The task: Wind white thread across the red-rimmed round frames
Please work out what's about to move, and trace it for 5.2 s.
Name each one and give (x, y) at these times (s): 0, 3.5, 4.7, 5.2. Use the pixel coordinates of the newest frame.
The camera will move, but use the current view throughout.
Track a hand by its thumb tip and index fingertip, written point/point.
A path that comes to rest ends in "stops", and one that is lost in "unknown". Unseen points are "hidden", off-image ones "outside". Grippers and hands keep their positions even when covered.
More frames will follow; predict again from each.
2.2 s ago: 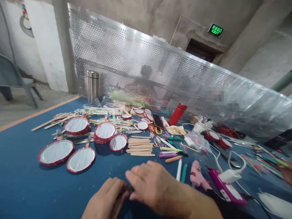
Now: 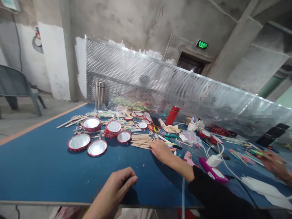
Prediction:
red jar lid with white inside: hidden (135, 166) (118, 160) (118, 159)
left hand: (137, 175)/(132, 187) (136, 161)/(131, 158) (117, 158)/(113, 155) unknown
right hand: (152, 148)/(151, 149) (180, 140)/(182, 141) (176, 167)/(174, 169) (207, 180)/(208, 176)

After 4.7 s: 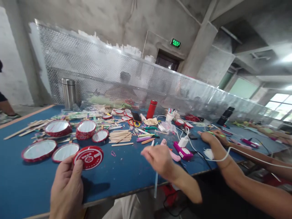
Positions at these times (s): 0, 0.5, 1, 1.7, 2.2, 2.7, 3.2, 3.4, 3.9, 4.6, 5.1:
red jar lid with white inside: (89, 158) (89, 158) (89, 158) (95, 160) (116, 184) (114, 190) (113, 176) (114, 178) (118, 169) (108, 178) (109, 193)
small pink rubber band: (113, 154) (113, 154) (113, 154) (117, 153) (120, 152) (117, 171) (127, 167) (123, 170) hidden hidden (111, 167)
right hand: (145, 152)/(146, 155) (173, 158)/(176, 155) (159, 164)/(158, 168) (115, 155)/(115, 157) (123, 150)/(122, 155) (122, 166)/(121, 171) (129, 166)/(127, 167) (128, 167)/(126, 169) (125, 166)/(126, 169) (117, 173)/(114, 178) (115, 164)/(114, 167)

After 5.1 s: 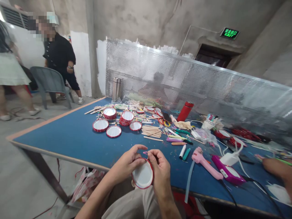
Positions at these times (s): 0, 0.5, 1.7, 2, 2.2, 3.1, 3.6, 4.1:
red jar lid with white inside: (142, 174) (142, 173) (144, 160) (144, 161) (144, 161) (143, 157) (143, 169) (144, 171)
left hand: (144, 159)/(146, 151) (144, 159)/(142, 160) (139, 150)/(138, 153) (140, 150)/(139, 154) (139, 150)/(139, 153) (137, 148)/(137, 152) (141, 156)/(141, 158) (141, 160)/(144, 160)
right hand: (149, 151)/(147, 154) (149, 150)/(147, 154) (146, 178)/(141, 180) (144, 179)/(141, 178) (142, 179)/(139, 177) (144, 187)/(142, 182) (150, 164)/(146, 159) (151, 166)/(145, 166)

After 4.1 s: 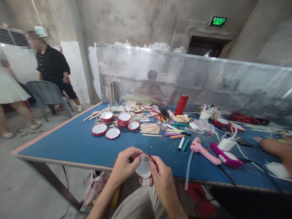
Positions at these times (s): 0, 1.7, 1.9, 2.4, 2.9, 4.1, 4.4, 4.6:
right hand: (150, 160)/(145, 162) (161, 128)/(164, 128) (171, 120)/(174, 122) (169, 127)/(170, 124) (167, 128)/(168, 125) (170, 129)/(170, 126) (172, 128)/(172, 125) (172, 128)/(172, 125)

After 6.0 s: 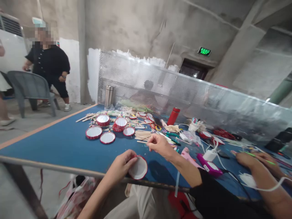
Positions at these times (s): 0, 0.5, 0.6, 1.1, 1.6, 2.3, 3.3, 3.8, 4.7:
red jar lid with white inside: (137, 167) (138, 173) (138, 173) (136, 176) (135, 174) (134, 176) (133, 177) (131, 177) (134, 169)
small green rubber band: (146, 145) (142, 156) (141, 156) (142, 157) (143, 157) hidden hidden hidden hidden
right hand: (148, 144)/(149, 144) (145, 154)/(141, 154) (144, 154)/(142, 157) (139, 158)/(142, 163) (146, 158)/(147, 161) (143, 161)/(144, 161) (140, 157)/(141, 159) (139, 156)/(140, 160) (145, 166)/(141, 173)

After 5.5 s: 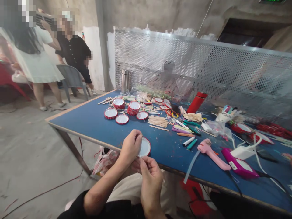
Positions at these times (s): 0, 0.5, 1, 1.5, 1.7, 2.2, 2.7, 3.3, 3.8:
red jar lid with white inside: (143, 147) (143, 146) (141, 151) (141, 150) (146, 141) (149, 138) (150, 139) stops
left hand: (140, 135)/(142, 137) (139, 134)/(141, 136) (142, 137)/(143, 141) (141, 135)/(141, 134) (138, 133)/(140, 135) (139, 137)/(138, 138) (140, 139)/(142, 136) stops
right hand: (142, 158)/(140, 159) (142, 162)/(141, 164) (148, 143)/(145, 141) (147, 140)/(144, 138) (154, 135)/(152, 133) (158, 134)/(159, 134) (159, 135)/(160, 135) (159, 137)/(161, 136) unknown

